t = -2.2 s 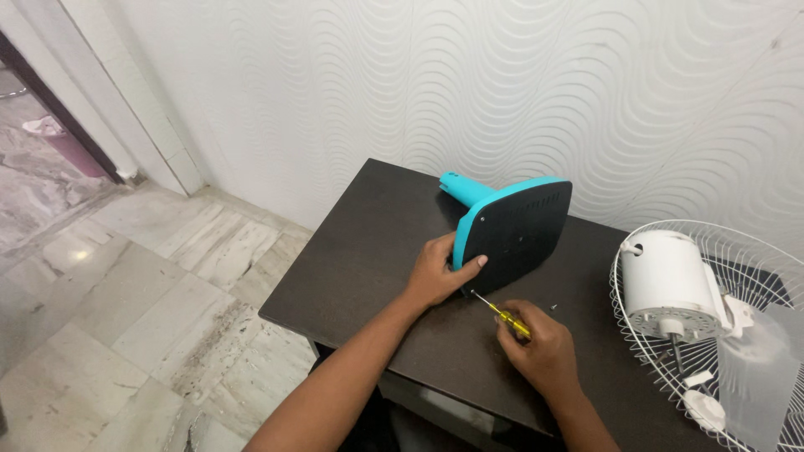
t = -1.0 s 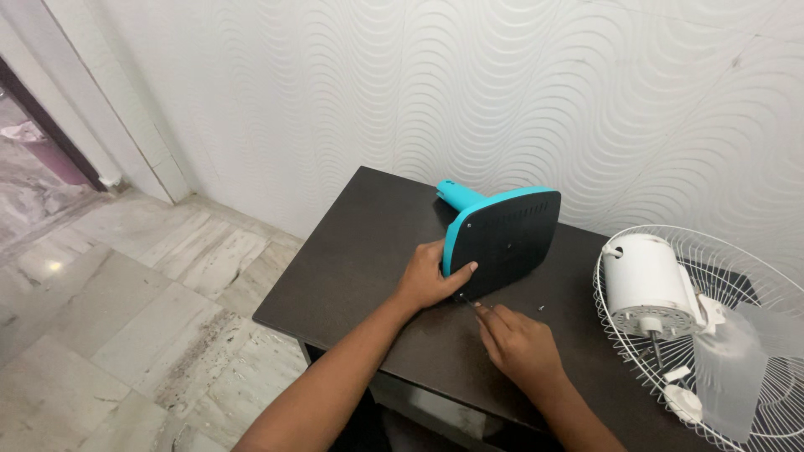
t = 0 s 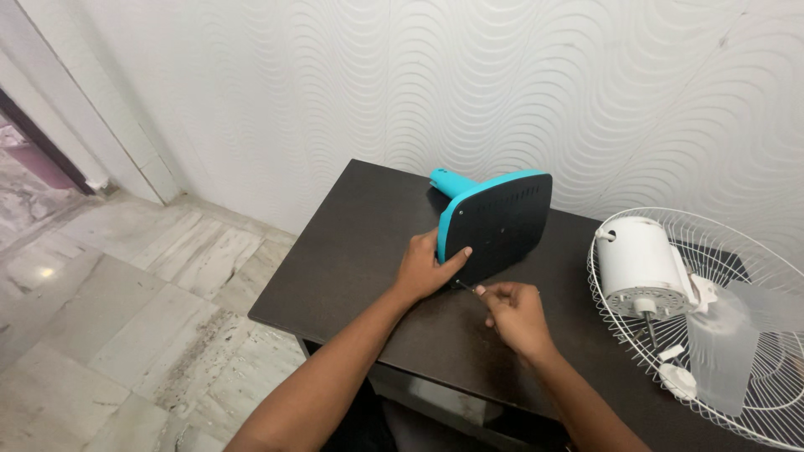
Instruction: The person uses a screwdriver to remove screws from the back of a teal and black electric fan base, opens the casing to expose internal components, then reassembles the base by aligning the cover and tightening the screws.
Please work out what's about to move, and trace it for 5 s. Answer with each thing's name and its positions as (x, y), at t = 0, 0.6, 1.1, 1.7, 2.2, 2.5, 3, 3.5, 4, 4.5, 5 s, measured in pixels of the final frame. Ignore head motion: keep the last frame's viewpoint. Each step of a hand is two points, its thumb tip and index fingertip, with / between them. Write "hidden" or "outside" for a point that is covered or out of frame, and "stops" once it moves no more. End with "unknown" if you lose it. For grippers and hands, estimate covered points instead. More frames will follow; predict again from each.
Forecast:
teal and black fan base: (492, 227) (492, 228) (479, 216) (467, 207) (463, 204) (463, 206) (464, 206) (464, 208) (505, 206) (503, 198) (482, 180)
yellow-handled screwdriver: (480, 294) (481, 304) (562, 298) (557, 276) stops
left hand: (470, 250)/(461, 235) (469, 250)/(463, 235) (444, 224)/(429, 227) (429, 213)/(416, 214) (421, 207)/(404, 204) (421, 210)/(406, 206) (424, 210)/(407, 206) (433, 197)/(417, 188) (502, 180)/(485, 142) (489, 233)/(466, 213) (479, 236)/(460, 221)
right hand: (478, 287)/(477, 297) (484, 294)/(480, 305) (559, 303)/(566, 288) (536, 298)/(547, 288) (528, 300)/(531, 290) (525, 301)/(531, 288) (534, 295)/(535, 287) (501, 296)/(508, 293) (503, 298)/(509, 294) (504, 281)/(503, 266) (508, 273)/(509, 266)

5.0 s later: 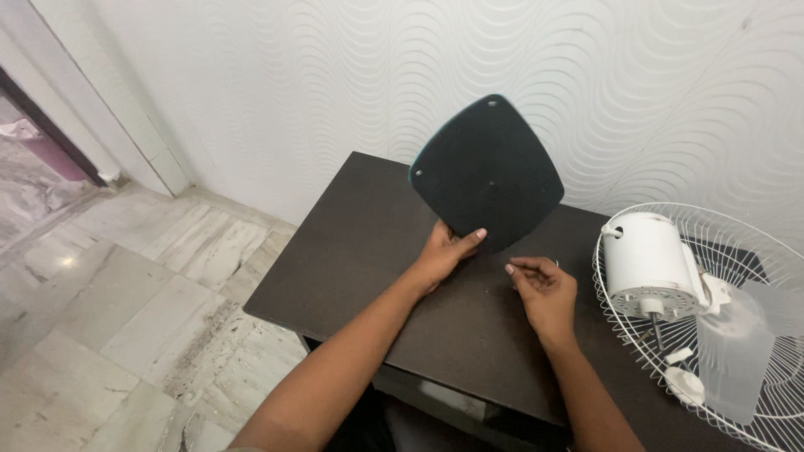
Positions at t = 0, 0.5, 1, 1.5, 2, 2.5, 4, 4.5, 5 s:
teal and black fan base: (487, 173) (481, 183) (489, 190) (496, 190) (495, 192) (496, 192) (471, 178) (476, 181) (478, 181)
yellow-handled screwdriver: (558, 266) (558, 266) (558, 266) (558, 266) (558, 266) (558, 266) (530, 278) stops
small metal screw: hidden (506, 261) (505, 264) (506, 265) (506, 267) (506, 265) (496, 246) stops
left hand: (482, 231)/(464, 215) (493, 248)/(479, 229) (499, 260)/(481, 227) (503, 264)/(487, 232) (501, 263)/(487, 232) (502, 264)/(486, 231) (489, 242)/(462, 219) (494, 248)/(472, 219) (494, 247)/(475, 221)
right hand: (511, 270)/(513, 263) (510, 270)/(512, 260) (510, 271)/(512, 263) (508, 272)/(510, 264) (509, 275)/(509, 265) (507, 271)/(512, 267) (526, 279)/(529, 265) (521, 283)/(521, 270) (521, 277)/(522, 264)

